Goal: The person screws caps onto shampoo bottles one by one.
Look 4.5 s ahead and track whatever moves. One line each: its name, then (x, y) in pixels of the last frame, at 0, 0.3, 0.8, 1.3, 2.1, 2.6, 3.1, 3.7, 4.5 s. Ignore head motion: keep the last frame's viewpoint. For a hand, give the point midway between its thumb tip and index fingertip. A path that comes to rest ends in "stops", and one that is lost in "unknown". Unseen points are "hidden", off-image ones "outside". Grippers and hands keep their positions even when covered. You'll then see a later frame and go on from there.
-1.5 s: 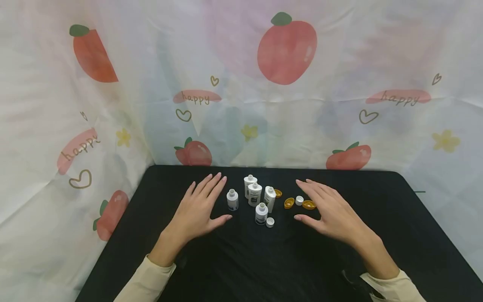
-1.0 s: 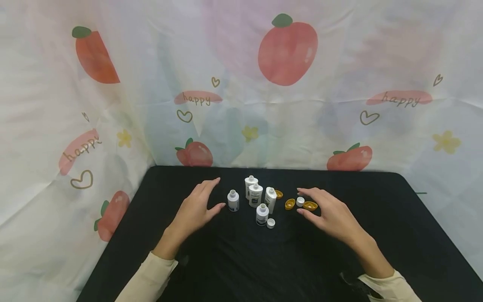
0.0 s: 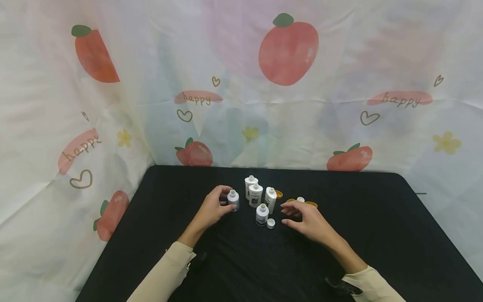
small white shampoo bottle: (233, 201) (233, 201) (234, 200) (234, 201) (230, 195) (230, 188) (234, 187) (242, 187) (252, 189)
white screw cap: (271, 223) (271, 223) (271, 223) (271, 223) (277, 214) (279, 200) (275, 191) (271, 182) (268, 173)
left hand: (242, 197) (243, 198) (244, 199) (245, 200) (242, 192) (242, 186) (245, 184) (254, 183) (263, 185)
right hand: (290, 214) (284, 217) (279, 220) (278, 222) (284, 214) (285, 201) (283, 192) (279, 183) (276, 175)

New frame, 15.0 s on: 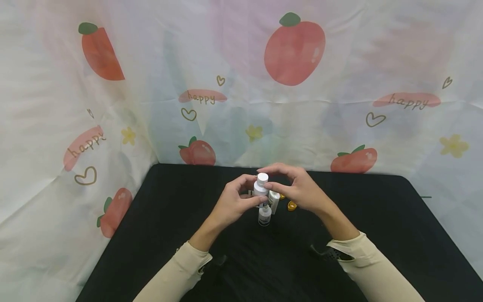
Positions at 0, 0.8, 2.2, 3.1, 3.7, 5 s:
small white shampoo bottle: (260, 191) (263, 194) (262, 192) (265, 195) (264, 195) (241, 202)
white screw cap: (263, 178) (265, 180) (265, 177) (267, 178) (266, 178) (243, 189)
left hand: (273, 189) (274, 191) (272, 188) (276, 193) (273, 191) (252, 198)
right hand: (271, 180) (272, 182) (271, 179) (274, 181) (273, 179) (250, 189)

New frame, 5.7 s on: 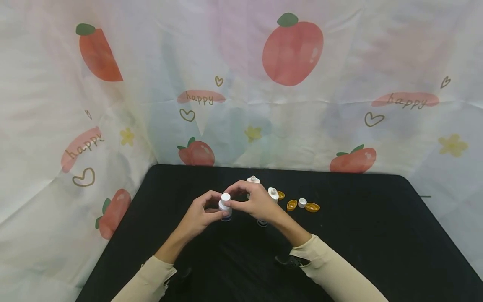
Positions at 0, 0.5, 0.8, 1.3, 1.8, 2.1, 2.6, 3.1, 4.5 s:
small white shampoo bottle: (226, 209) (217, 214) (212, 216) (206, 220) (204, 223) stops
white screw cap: (226, 198) (217, 204) (211, 206) (205, 211) (201, 214) stops
left hand: (236, 205) (227, 210) (222, 213) (216, 217) (214, 219) (213, 220) (213, 220) (215, 207) (254, 196)
right hand: (233, 199) (225, 204) (219, 206) (214, 212) (212, 213) (211, 214) (212, 213) (219, 203) (283, 183)

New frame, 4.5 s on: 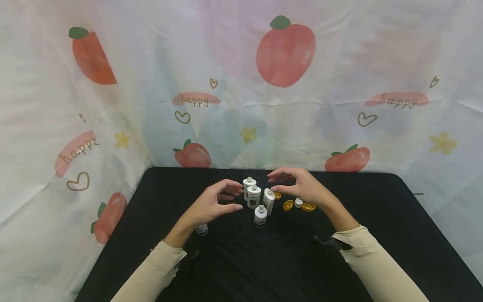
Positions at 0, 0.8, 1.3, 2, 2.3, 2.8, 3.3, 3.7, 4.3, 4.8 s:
small white shampoo bottle: (260, 216) (260, 216) (260, 216) (260, 215) (260, 215) (259, 215) (258, 214) (255, 212) (248, 207) (247, 201)
white screw cap: (298, 203) (298, 203) (298, 203) (298, 202) (298, 202) (298, 202) (298, 197) (296, 191) (292, 185) (287, 181)
left hand: (251, 197) (265, 206) (269, 210) (271, 212) (271, 212) (271, 213) (270, 213) (267, 210) (260, 205) (260, 199)
right hand: (279, 183) (294, 188) (300, 193) (305, 200) (305, 201) (305, 202) (304, 196) (302, 191) (298, 186) (294, 182)

